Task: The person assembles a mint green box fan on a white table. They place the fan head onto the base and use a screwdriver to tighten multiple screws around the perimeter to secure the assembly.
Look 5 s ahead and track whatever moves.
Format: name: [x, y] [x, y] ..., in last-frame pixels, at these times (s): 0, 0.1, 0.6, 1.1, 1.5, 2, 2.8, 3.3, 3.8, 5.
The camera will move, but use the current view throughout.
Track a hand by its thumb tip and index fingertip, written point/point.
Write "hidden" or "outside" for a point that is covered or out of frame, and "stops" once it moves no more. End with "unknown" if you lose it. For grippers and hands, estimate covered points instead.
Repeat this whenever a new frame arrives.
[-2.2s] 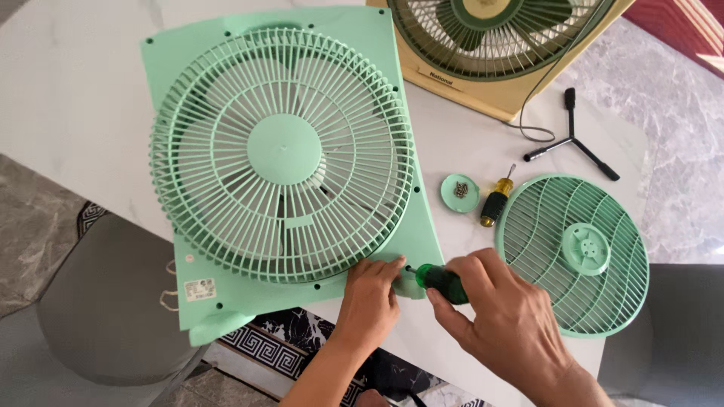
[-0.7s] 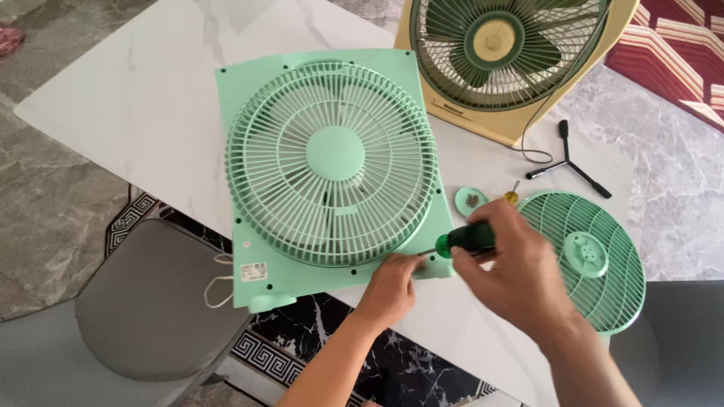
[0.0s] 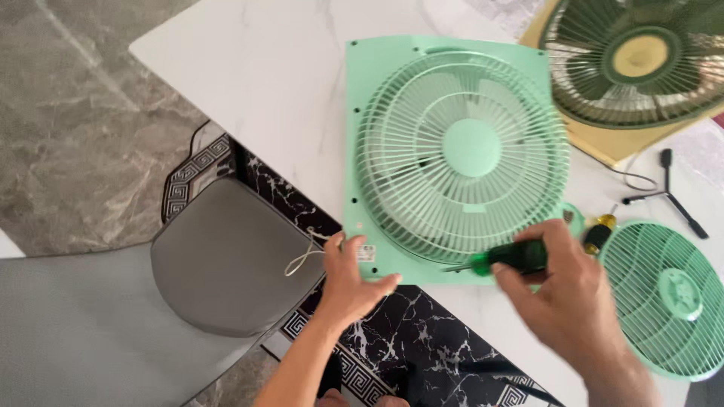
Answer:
green and black screwdriver: [503, 260] [455, 256] [411, 245] [394, 260] [386, 270] [372, 275] [383, 289] [370, 287] [390, 285] [384, 269]
left hand: [394, 278]/[358, 240] [396, 282]/[357, 241] [390, 290]/[347, 234] [394, 291]/[350, 232] [393, 293]/[350, 234] [387, 284]/[378, 257] [380, 306]/[379, 285] [382, 307]/[374, 277] [387, 308]/[360, 265] [384, 302]/[358, 261]
right hand: [497, 266]/[527, 242] [457, 267]/[478, 239] [413, 256]/[428, 229] [391, 277]/[404, 244] [388, 293]/[391, 263] [370, 287]/[386, 258] [367, 304]/[392, 281] [365, 283]/[388, 268] [381, 296]/[400, 276] [370, 274]/[392, 252]

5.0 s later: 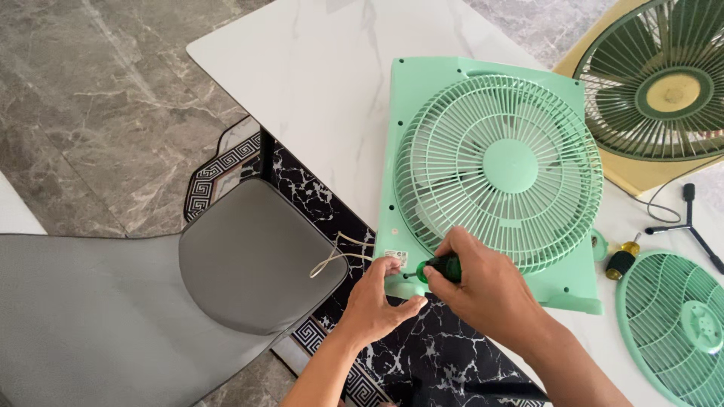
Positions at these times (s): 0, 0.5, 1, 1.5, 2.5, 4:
green and black screwdriver: [438, 269] [433, 270] [428, 268] [433, 280] [439, 297] [431, 292]
left hand: [424, 303]/[396, 263] [423, 304]/[390, 256] [382, 272]/[381, 276] [393, 289]/[383, 261] [439, 303]/[439, 284] [432, 299]/[434, 279]
right hand: [425, 273]/[445, 253] [423, 274]/[442, 257] [415, 270]/[434, 253] [417, 290]/[436, 269] [435, 303]/[454, 286] [436, 304]/[445, 289]

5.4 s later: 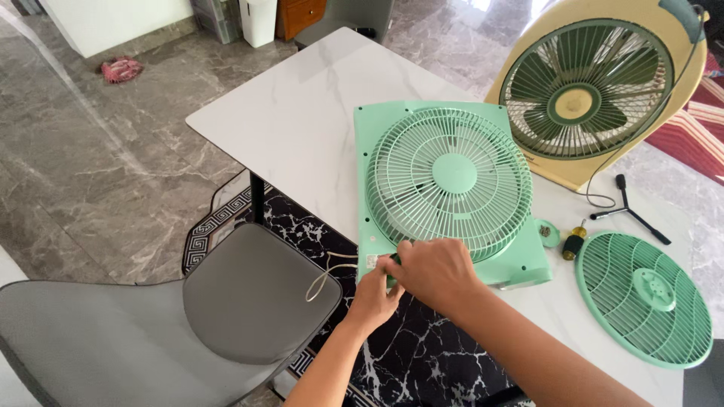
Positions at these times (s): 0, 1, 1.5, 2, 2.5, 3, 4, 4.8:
green and black screwdriver: [393, 265] [395, 272] [398, 264] [398, 260] [399, 261] [534, 220] [681, 230] [656, 231]
left hand: [403, 285]/[398, 272] [410, 286]/[393, 259] [408, 285]/[394, 260] [406, 288]/[391, 266] [404, 288]/[389, 259] [425, 289]/[408, 252] [528, 227]/[527, 227] [517, 236]/[517, 235]
right hand: [387, 265]/[420, 268] [420, 285]/[398, 266] [395, 270]/[399, 255] [394, 272]/[403, 257] [398, 272]/[402, 257] [555, 215]/[557, 200] [699, 229]/[699, 224] [671, 230]/[670, 226]

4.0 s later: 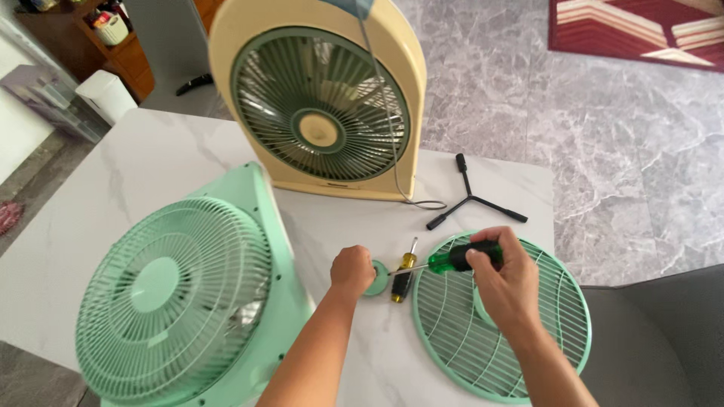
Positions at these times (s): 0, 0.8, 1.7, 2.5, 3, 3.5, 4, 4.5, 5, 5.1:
green and black screwdriver: [455, 260] [453, 254] [458, 252] [433, 274] [420, 278] [416, 295] [409, 320] [378, 327] [349, 330] [338, 333]
small metal screw: hidden hidden [360, 241] [333, 252] [332, 246] [329, 297] [331, 331] [305, 349] [288, 353] [281, 356]
left hand: [365, 266]/[366, 266] [364, 277]/[365, 275] [346, 238]/[350, 237] [323, 253]/[328, 250] [319, 274]/[326, 264] [311, 370]/[293, 334] [304, 367]/[292, 329] [314, 364]/[281, 323] [316, 366]/[272, 324] [317, 366]/[272, 325]
right hand: [473, 253]/[476, 243] [469, 246]/[470, 239] [494, 253]/[497, 239] [467, 282]/[474, 268] [456, 277]/[447, 275] [453, 287]/[450, 280] [442, 308]/[438, 302] [401, 315]/[400, 308] [367, 320]/[368, 310] [355, 323]/[356, 311]

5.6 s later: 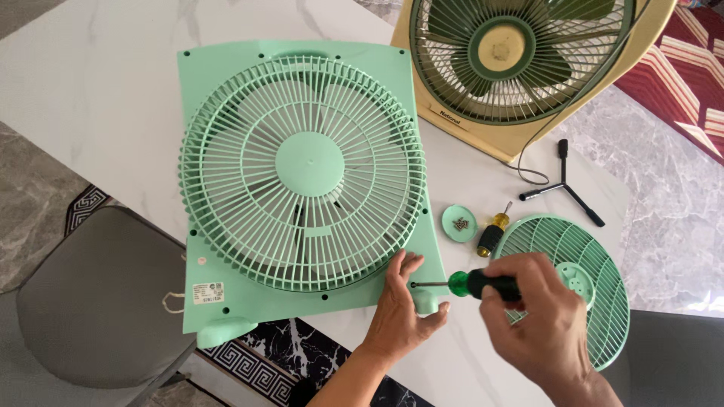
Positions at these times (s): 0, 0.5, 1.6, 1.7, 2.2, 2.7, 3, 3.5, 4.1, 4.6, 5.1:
green and black screwdriver: [473, 285] [449, 288] [435, 296] [434, 296] [442, 295] [457, 295] [453, 288] [449, 286] [454, 292] [450, 290] [449, 289]
left hand: [446, 307]/[401, 252] [450, 310]/[404, 252] [432, 313]/[409, 251] [430, 314]/[409, 252] [423, 311]/[416, 255] [419, 309]/[411, 255] [405, 303]/[414, 247] [390, 294]/[418, 244] stops
right hand: [489, 289]/[495, 274] [459, 300]/[461, 284] [449, 317]/[446, 306] [449, 319]/[444, 306] [454, 314]/[452, 298] [468, 307]/[467, 283] [456, 298]/[462, 283] [445, 303]/[458, 289] [452, 306]/[469, 292] [447, 302]/[462, 290] [446, 302]/[459, 290]

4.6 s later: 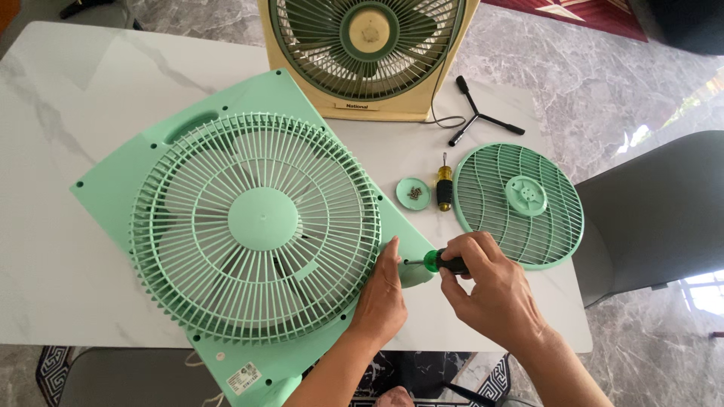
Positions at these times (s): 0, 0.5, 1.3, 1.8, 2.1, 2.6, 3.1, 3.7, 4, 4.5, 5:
green and black screwdriver: [440, 261] [439, 261] [432, 268] [436, 268] [438, 267] [438, 264] [432, 267] [426, 260] [432, 253] [435, 232] [441, 232]
left hand: [393, 289]/[395, 236] [391, 290]/[395, 237] [392, 291]/[396, 239] [392, 290]/[398, 239] [392, 289]/[397, 239] [393, 288]/[398, 241] [394, 286]/[396, 242] [403, 262]/[415, 241] [403, 248]/[422, 232] [424, 255]/[425, 237] [431, 254]/[427, 227]
right hand: [443, 272]/[449, 256] [442, 272]/[447, 257] [433, 282]/[440, 270] [439, 282]/[445, 269] [440, 280]/[448, 267] [440, 270]/[450, 259] [435, 277]/[439, 266] [429, 272]/[435, 261] [439, 264]/[441, 243] [423, 229]/[447, 217] [433, 236]/[454, 213]

